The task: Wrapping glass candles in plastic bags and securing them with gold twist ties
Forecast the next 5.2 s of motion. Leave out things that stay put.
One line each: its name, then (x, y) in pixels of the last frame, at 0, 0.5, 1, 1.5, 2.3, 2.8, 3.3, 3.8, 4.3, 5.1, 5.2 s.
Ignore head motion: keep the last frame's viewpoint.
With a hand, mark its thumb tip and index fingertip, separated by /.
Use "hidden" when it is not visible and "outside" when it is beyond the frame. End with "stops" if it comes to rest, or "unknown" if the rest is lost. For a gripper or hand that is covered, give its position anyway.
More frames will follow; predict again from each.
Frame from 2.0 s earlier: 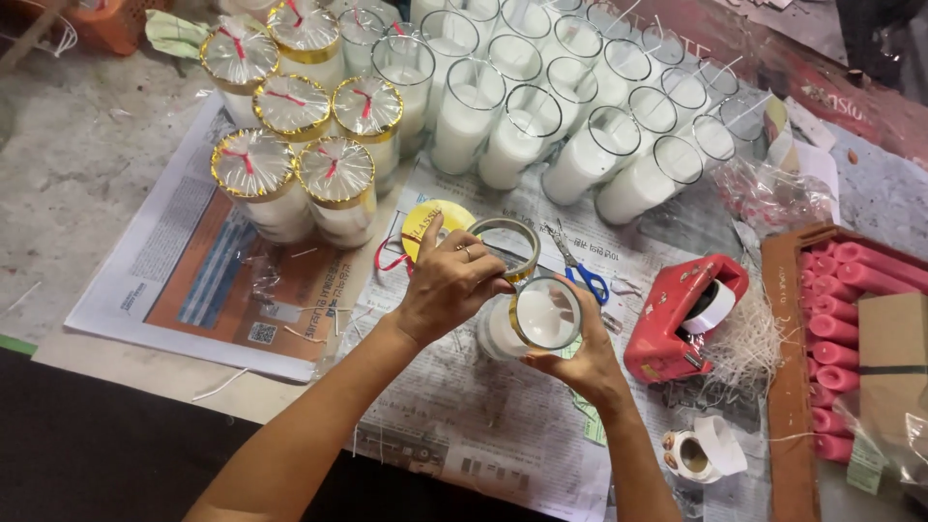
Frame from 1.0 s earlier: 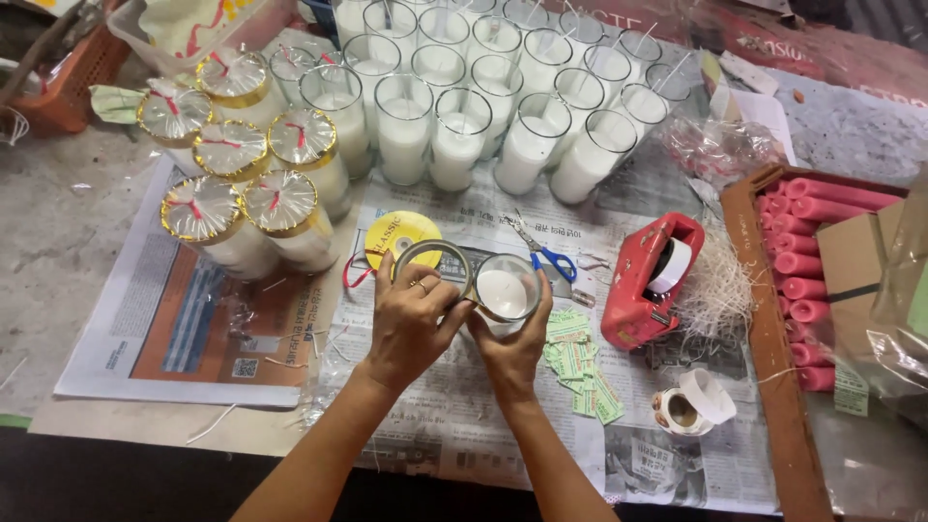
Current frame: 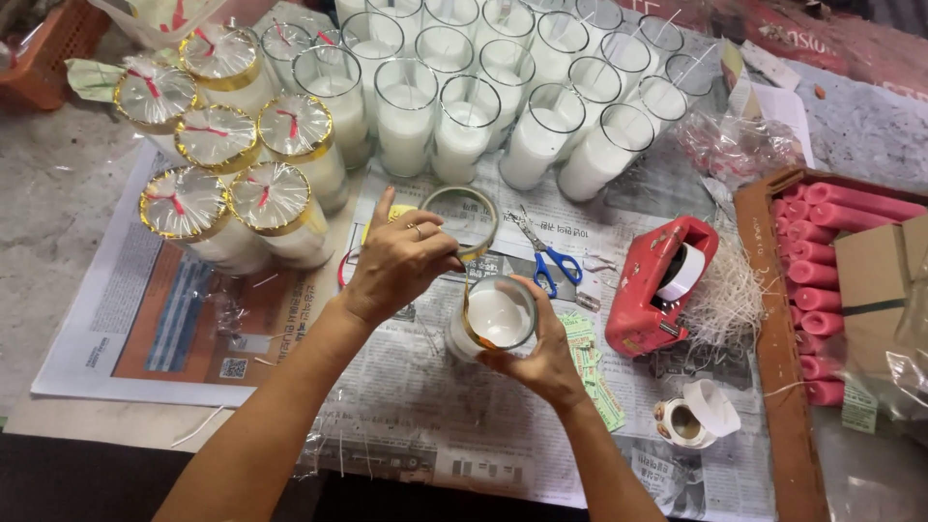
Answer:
white candle in clear glass: (492, 319) (499, 316) (495, 314) (505, 305) (504, 303) (496, 304) (495, 302) (500, 306) stops
roll of gold tape: (458, 222) (453, 246) (431, 266) (432, 295) (404, 291) (437, 233) (433, 259) (426, 280) (397, 248) (455, 225) (459, 229)
left hand: (465, 263)/(452, 252) (465, 282)/(451, 273) (461, 303)/(445, 300) (474, 321)/(452, 325) (429, 333)/(405, 326) (458, 269)/(437, 258) (468, 298)/(445, 288) (470, 313)/(441, 313) (418, 297)/(399, 292) (467, 262)/(453, 252) (471, 266)/(457, 255)
right hand: (475, 359)/(514, 275) (502, 357)/(505, 266) (472, 355)/(538, 277) (460, 337)/(540, 268) (466, 324)/(532, 274) (465, 332)/(522, 274) (500, 342)/(510, 270) (454, 342)/(543, 283) (457, 321)/(538, 280) (477, 353)/(521, 277) (481, 354)/(520, 274)

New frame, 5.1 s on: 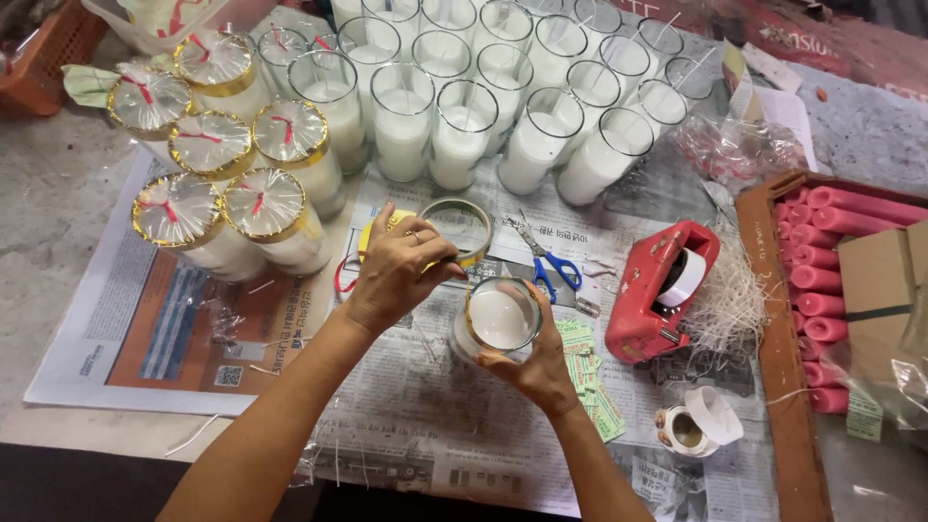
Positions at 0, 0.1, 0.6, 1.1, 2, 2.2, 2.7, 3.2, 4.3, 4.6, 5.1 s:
roll of gold tape: (454, 231) (457, 234) (442, 260) (418, 276) (427, 259) (422, 266) (421, 270) (421, 270) (418, 261) stops
blue-handled scissors: (545, 261) (545, 261) (545, 261) (545, 261) (545, 261) (545, 261) (538, 250) (545, 304) hidden hidden hidden
left hand: (466, 268)/(452, 258) (470, 272)/(455, 260) (460, 290)/(444, 280) (462, 314)/(441, 310) (452, 295)/(434, 292) (452, 299)/(434, 298) (451, 299)/(434, 301) (431, 310)/(430, 308) (433, 299)/(430, 301) stops
right hand: (476, 360)/(521, 282) (480, 361)/(520, 280) (496, 361)/(515, 264) (463, 352)/(524, 267) (464, 345)/(508, 275) (518, 329)/(524, 271) (551, 277)/(551, 259) (587, 351)/(572, 275) (483, 281)/(482, 278) (476, 279)/(476, 280) (465, 270)/(462, 277)

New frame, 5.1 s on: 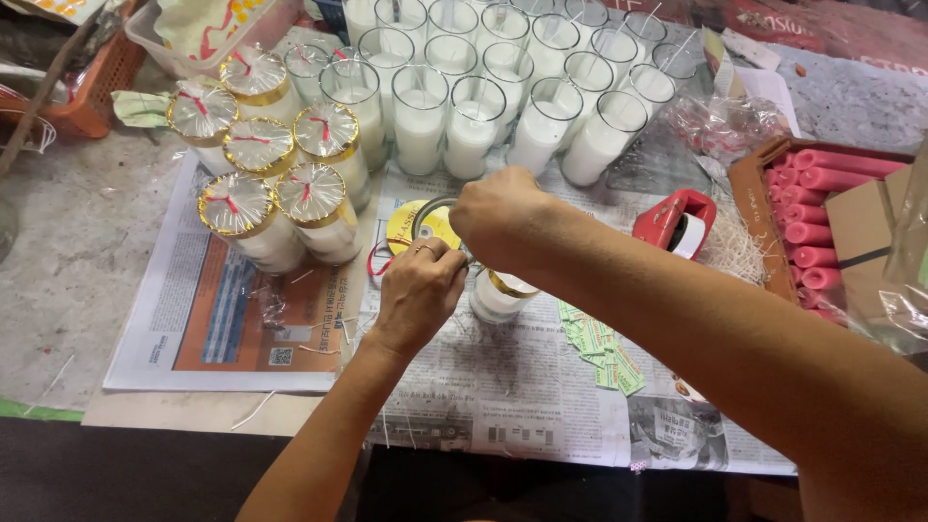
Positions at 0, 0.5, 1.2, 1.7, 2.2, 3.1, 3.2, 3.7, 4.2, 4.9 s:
white candle in clear glass: (502, 291) (502, 291) (502, 291) (516, 274) (524, 263) stops
roll of gold tape: (444, 229) (438, 227) (343, 295) stops
blue-handled scissors: hidden hidden (537, 229) (563, 255) stops
strip of clear tape: hidden hidden hidden hidden hidden (636, 315) (637, 312) (607, 329) (576, 327) (530, 306)
left hand: (462, 269)/(460, 267) (458, 265)/(456, 264) (439, 321)/(424, 282) (519, 324)/(484, 236) (553, 301)/(482, 232) (488, 331)/(433, 269) (487, 333)/(433, 271) (589, 383)/(564, 329) (567, 336)/(566, 339) (514, 307)/(512, 305)
right hand: (492, 234)/(489, 241) (498, 235)/(494, 233) (548, 251)/(558, 246) (584, 281)/(584, 263) (684, 275)/(682, 280) (636, 322)/(637, 318) (632, 322)/(631, 317) (609, 335)/(615, 351) (599, 324)/(593, 327) (558, 316)/(555, 313)

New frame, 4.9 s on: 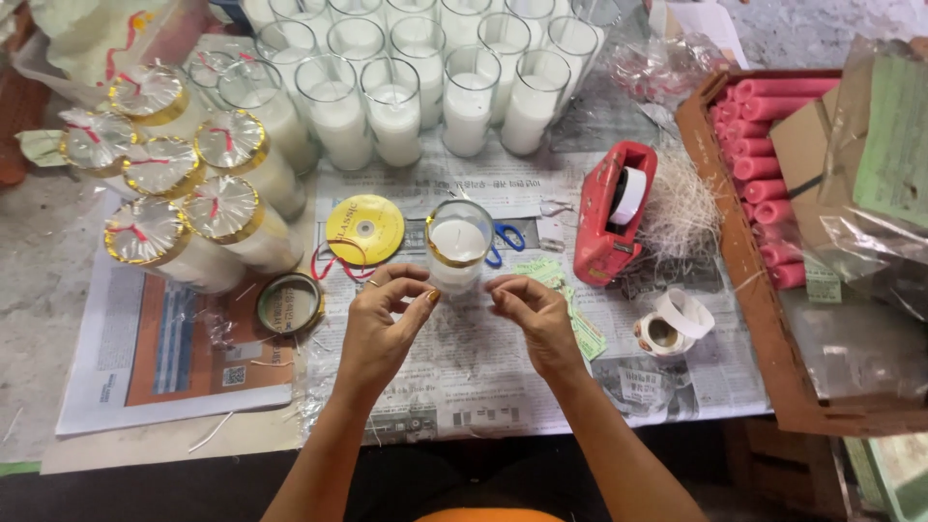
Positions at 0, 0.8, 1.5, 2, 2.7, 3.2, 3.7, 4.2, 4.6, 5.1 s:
white candle in clear glass: (458, 245) (458, 245) (458, 245) (458, 245) (457, 239) (457, 246) (443, 230) (437, 239) stops
strip of clear tape: (463, 289) (458, 260) (464, 252) (462, 249) (459, 257) (455, 264) hidden hidden hidden hidden
strip of clear tape: hidden hidden hidden hidden hidden hidden hidden hidden (608, 273) (589, 275)
left hand: (438, 293)/(439, 291) (432, 257)/(427, 252) (431, 244)/(423, 239) (421, 230)/(416, 230) (448, 256)/(455, 251) (449, 265)/(433, 255) (469, 238)/(457, 239) (435, 263)/(408, 249) (404, 270)/(388, 263) (405, 281)/(391, 271)
right hand: (497, 294)/(495, 291) (486, 264)/(488, 263) (498, 251)/(503, 245) (504, 245)/(504, 239) (468, 265)/(462, 252) (470, 263)/(469, 252) (657, 224)/(657, 226) (633, 226)/(631, 228) (617, 283)/(616, 283) (593, 279)/(592, 278)

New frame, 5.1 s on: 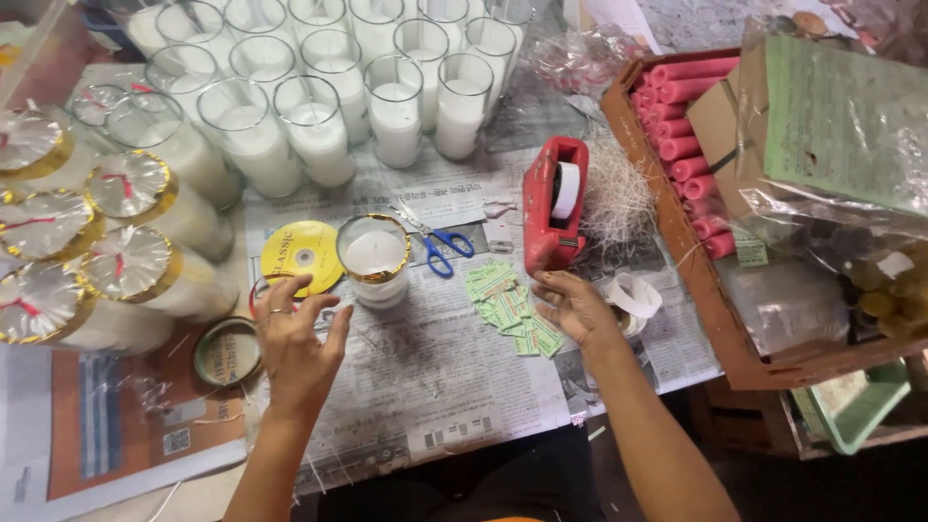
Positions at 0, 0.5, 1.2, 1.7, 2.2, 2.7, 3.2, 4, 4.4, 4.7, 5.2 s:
white candle in clear glass: (376, 261) (378, 260) (376, 262) (376, 262) (376, 262) (376, 262) (376, 262) (371, 259) (379, 261) (381, 261) (392, 252)
strip of clear tape: (538, 271) (464, 287) (402, 280) (382, 298) (374, 288) (376, 279) (383, 274) (378, 279) (384, 282) hidden hidden
left hand: (349, 309)/(333, 301) (407, 292)/(332, 218) (364, 316)/(363, 320) (349, 305)/(347, 305) (347, 285)/(341, 286) (350, 273)/(345, 269) (348, 268)/(342, 266) (367, 279)/(372, 272) (381, 275)/(373, 283) (376, 285)/(361, 282) (420, 261)/(403, 258)
right hand: (542, 276)/(541, 274) (478, 289)/(474, 301) (432, 260)/(424, 270) (412, 298)/(413, 296) (402, 289)/(407, 289) (399, 277)/(405, 273) (419, 266)/(422, 255) (393, 285)/(381, 274) (390, 278)/(399, 279) (440, 256)/(429, 226) (581, 225)/(584, 229)

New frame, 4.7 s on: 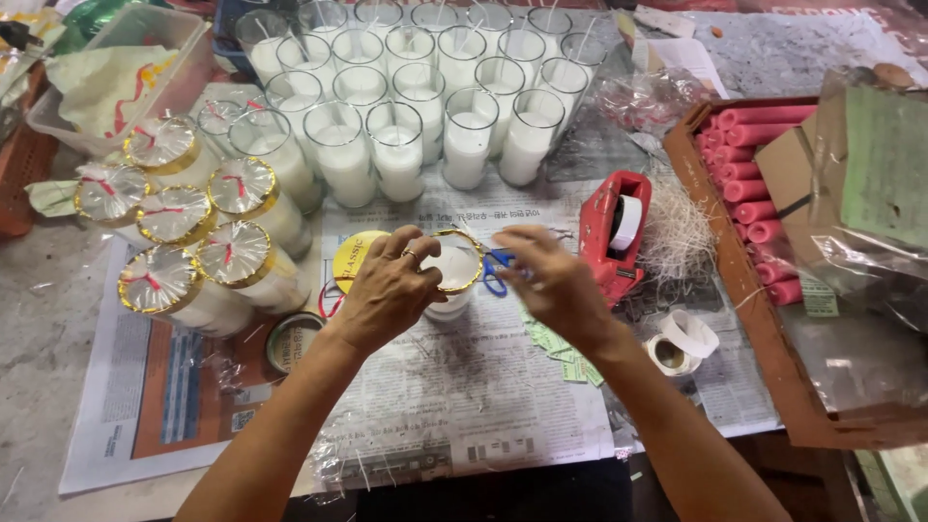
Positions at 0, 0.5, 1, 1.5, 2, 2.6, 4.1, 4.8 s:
strip of clear tape: hidden hidden (639, 266) (599, 296) (576, 307) (467, 299) (456, 292) (460, 285)
left hand: (442, 294)/(429, 289) (483, 276)/(468, 272) (427, 293)/(414, 278) (409, 297)/(400, 284) (480, 298)/(422, 217) (450, 316)/(448, 305) (429, 290)/(423, 289) (436, 277)/(432, 274)
right hand: (507, 272)/(500, 243) (639, 257)/(641, 262) (639, 273)/(638, 282) (599, 306)/(603, 307) (593, 305)/(579, 315) (485, 304)/(486, 327) (484, 295)/(487, 295) (481, 286)/(495, 274)

